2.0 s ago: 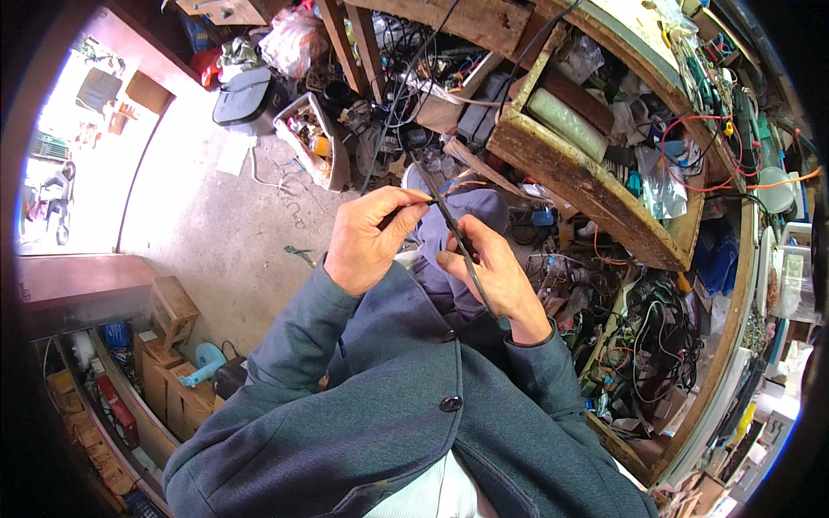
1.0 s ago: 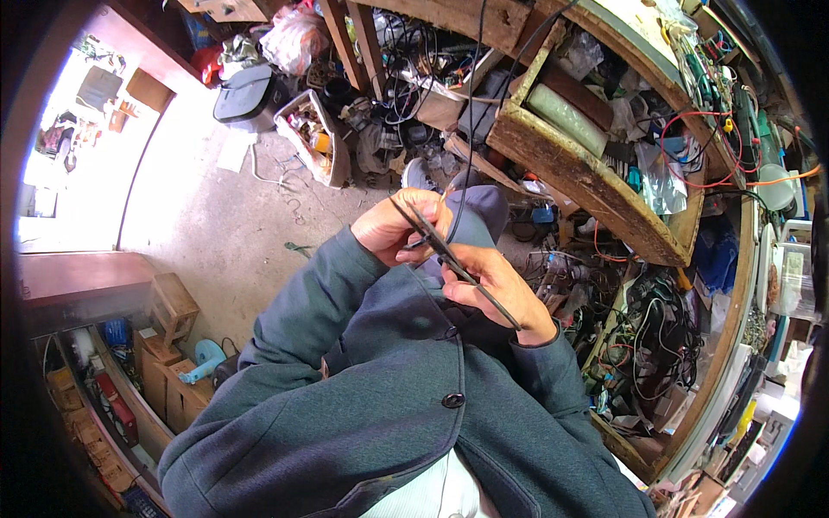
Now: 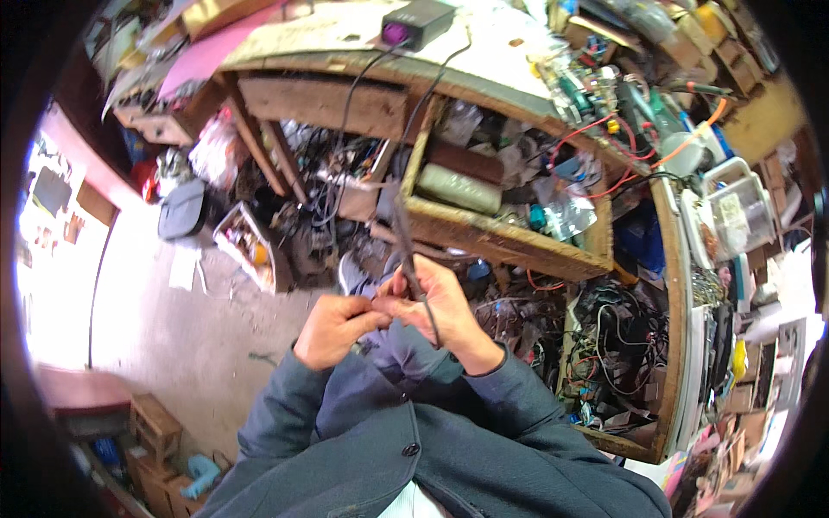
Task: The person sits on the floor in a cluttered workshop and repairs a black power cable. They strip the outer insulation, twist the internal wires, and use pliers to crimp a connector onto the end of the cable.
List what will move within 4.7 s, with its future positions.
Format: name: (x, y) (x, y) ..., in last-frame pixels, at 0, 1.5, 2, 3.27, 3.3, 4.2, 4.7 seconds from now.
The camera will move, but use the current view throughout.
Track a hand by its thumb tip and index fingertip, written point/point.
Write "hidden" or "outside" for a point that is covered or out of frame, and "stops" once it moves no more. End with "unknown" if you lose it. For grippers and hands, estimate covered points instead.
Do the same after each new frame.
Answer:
dark metal scissors: (408, 265) (382, 281) (369, 283) (378, 299) (378, 298) (355, 308) (359, 305)
black power cable: (333, 223) (326, 212) (331, 218) (332, 217) (331, 217) (339, 231) (319, 241)
left hand: (382, 317)/(384, 319) (321, 272)/(325, 260) (329, 280)/(338, 282) (347, 296)/(347, 285) (351, 301)/(349, 287) (356, 315)/(347, 307) (337, 308)/(341, 304)
right hand: (374, 303)/(392, 289) (365, 313)/(394, 286) (354, 310)/(385, 283) (375, 319)/(390, 308) (376, 319)/(390, 306) (363, 338)/(372, 320) (362, 334)/(375, 310)

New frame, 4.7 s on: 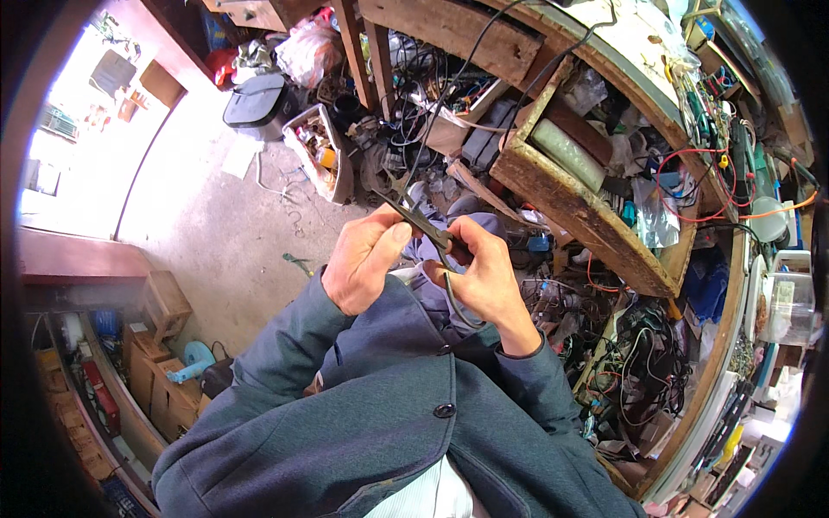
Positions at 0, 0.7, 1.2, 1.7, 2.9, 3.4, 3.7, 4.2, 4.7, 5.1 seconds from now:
dark metal scissors: (434, 237) (437, 235) (442, 239) (442, 250) (413, 259) (435, 241) (444, 224) (484, 188) (497, 192) (464, 213)
black power cable: (417, 155) (311, 162) (331, 159) (463, 170) (433, 168) (422, 164) (417, 166) (415, 164) (432, 162) (437, 161)
left hand: (414, 233)/(418, 230) (403, 226)/(406, 215) (409, 225)/(408, 217) (401, 222)/(405, 257) (413, 242)/(379, 251) (398, 225)/(373, 243) (397, 227)/(403, 238) (423, 238)/(427, 235) (422, 224)/(430, 212) (411, 213)/(420, 222)
right hand: (427, 269)/(448, 248) (428, 264)/(457, 250) (435, 262)/(456, 257) (431, 278)/(447, 269) (401, 290)/(416, 276) (420, 263)/(430, 263) (420, 245)/(439, 239) (436, 218)/(464, 211) (443, 217)/(469, 209) (420, 241)/(445, 235)

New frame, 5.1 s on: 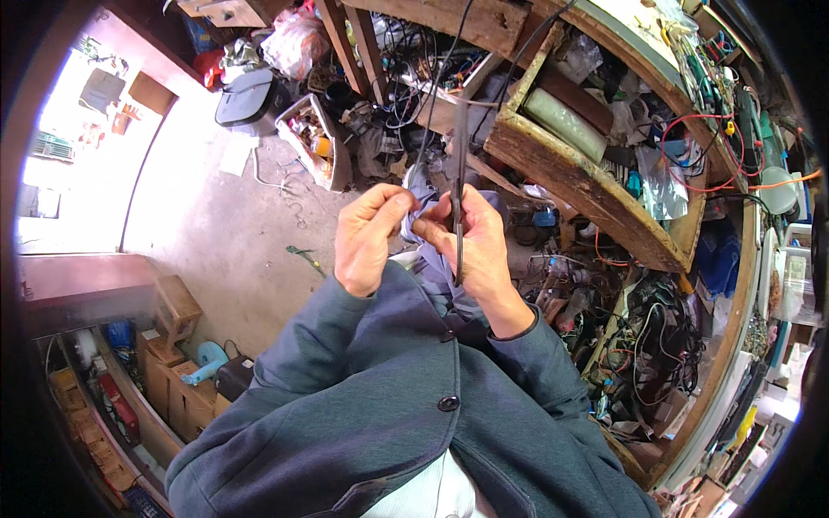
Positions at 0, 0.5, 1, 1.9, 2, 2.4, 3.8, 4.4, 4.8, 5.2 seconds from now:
dark metal scissors: (457, 192) (437, 228) (446, 229) (461, 212) (456, 218) (430, 231) (432, 229) (433, 227) (434, 224) (447, 223)
black power cable: (425, 140) (416, 138) (413, 145) (405, 141) (420, 133) (408, 136) (430, 138) (440, 134) (439, 133) (431, 137)
left hand: (401, 196)/(411, 205) (397, 206)/(409, 211) (406, 213)/(413, 220) (426, 219)/(377, 231) (411, 204)/(377, 219) (379, 186)/(391, 193) (432, 207)/(395, 218) (436, 207)/(388, 225) (435, 205)/(383, 230) (382, 183)/(380, 201)
right hand: (413, 224)/(439, 217) (426, 256)/(457, 244) (445, 251)/(467, 242) (440, 235)/(456, 236) (439, 237)/(458, 239) (416, 254)/(437, 252) (421, 252)/(442, 253) (420, 249)/(442, 253) (418, 245)/(439, 250) (433, 242)/(453, 242)

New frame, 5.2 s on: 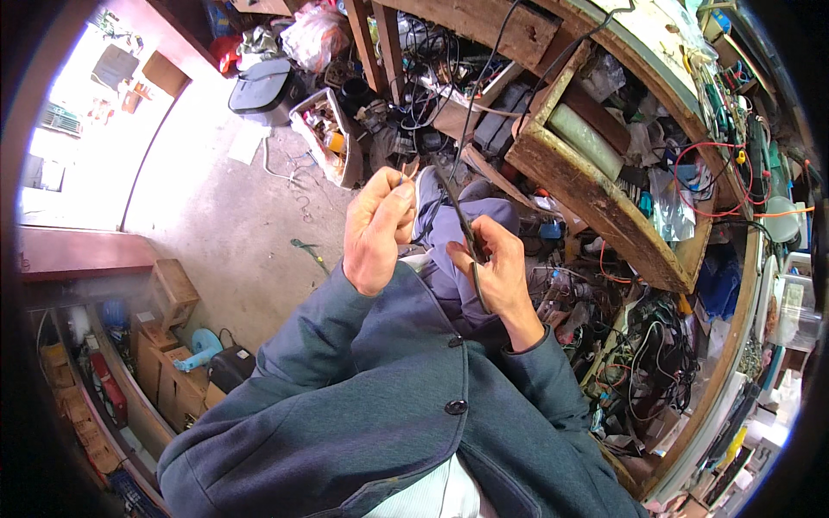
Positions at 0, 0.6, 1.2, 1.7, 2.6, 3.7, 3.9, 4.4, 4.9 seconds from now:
black power cable: (461, 142) (477, 154) (472, 144) (457, 138) (431, 112) (394, 140) (396, 140) (406, 145) (443, 147)
left hand: (408, 184)/(404, 202) (408, 196)/(408, 219) (449, 225)/(420, 224) (423, 194)/(406, 202) (426, 200)/(429, 195) (426, 211)/(424, 209) stops
right hand: (449, 247)/(469, 249) (467, 253)/(488, 249) (464, 257)/(480, 255) (466, 243)/(489, 246) (465, 258)/(491, 251) (453, 267)/(470, 259) (453, 268)/(468, 258) (444, 271)/(459, 274) (451, 251)/(470, 239)

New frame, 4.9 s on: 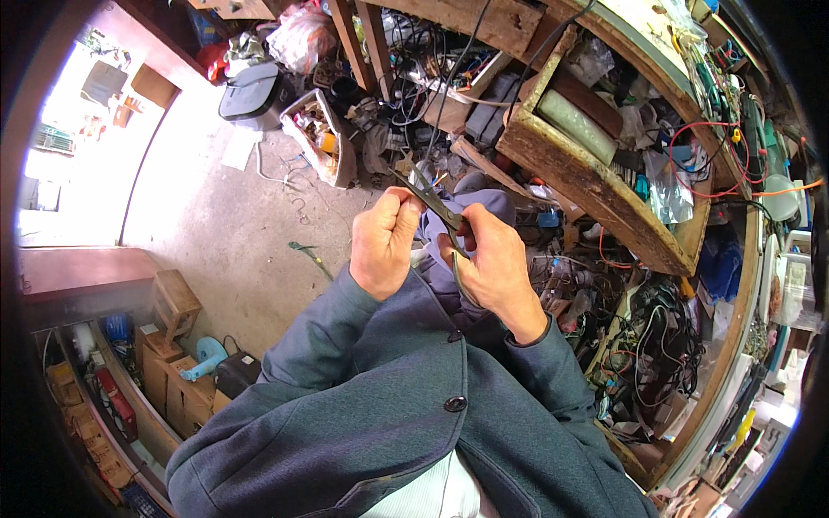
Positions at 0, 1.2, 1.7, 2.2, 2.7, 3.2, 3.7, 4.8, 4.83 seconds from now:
dark metal scissors: (447, 220) (450, 231) (450, 223) (448, 241) (456, 228) (444, 227) (445, 234) (457, 233) (458, 233)
black power cable: (431, 140) (426, 142) (472, 153) (445, 145) (442, 142) (469, 147) (464, 145) (490, 157) (489, 158)
left hand: (416, 202)/(419, 201) (419, 204)/(417, 199) (423, 214)/(432, 213) (419, 219)/(422, 223) (452, 224)/(436, 213) (447, 231)/(435, 219) (448, 231)/(433, 220) (427, 215)/(430, 237) (424, 214)/(426, 238)
right hand: (446, 244)/(465, 231) (444, 253)/(464, 246) (449, 242)/(469, 230) (448, 265)/(462, 257) (468, 252)/(482, 239) (451, 262)/(469, 244) (441, 263)/(459, 249) (453, 260)/(468, 245) (454, 260)/(470, 244)

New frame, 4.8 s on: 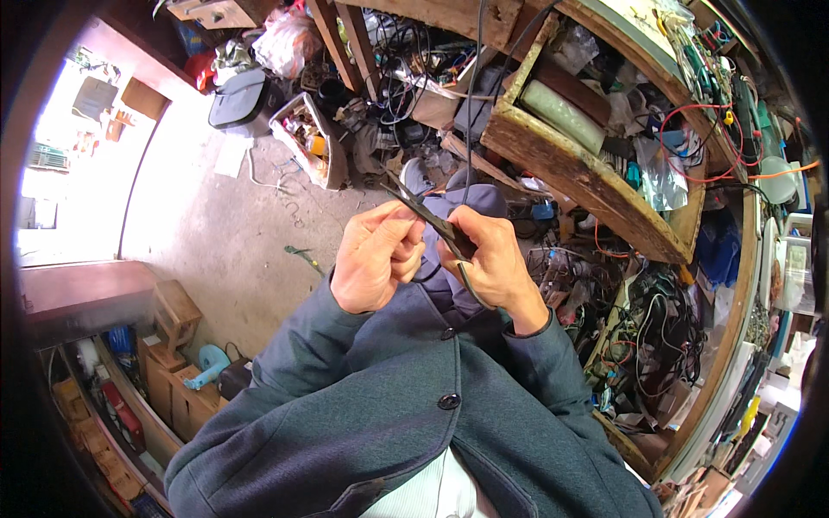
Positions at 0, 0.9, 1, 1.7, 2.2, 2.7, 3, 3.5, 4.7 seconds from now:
dark metal scissors: (444, 231) (433, 240) (434, 242) (426, 249) (437, 234) (433, 232) (433, 231) (462, 228) (588, 232)
black power cable: (469, 153) (452, 150) (449, 152) (436, 156) (401, 141) (390, 147) (413, 144) (413, 114) (391, 206)
left hand: (406, 214)/(410, 238) (435, 251)/(428, 234) (431, 252)/(425, 231) (418, 262)/(414, 236) (402, 215)/(402, 210) (403, 219)/(405, 210) (408, 222)/(415, 217) (450, 227)/(425, 228) (408, 270)/(370, 282)
right hand: (442, 258)/(457, 241) (439, 274)/(447, 253) (433, 279)/(444, 254) (418, 288)/(429, 267) (426, 268)/(439, 253) (427, 262)/(445, 243) (435, 257)/(451, 241) (465, 246)/(472, 239) (512, 252)/(522, 245)

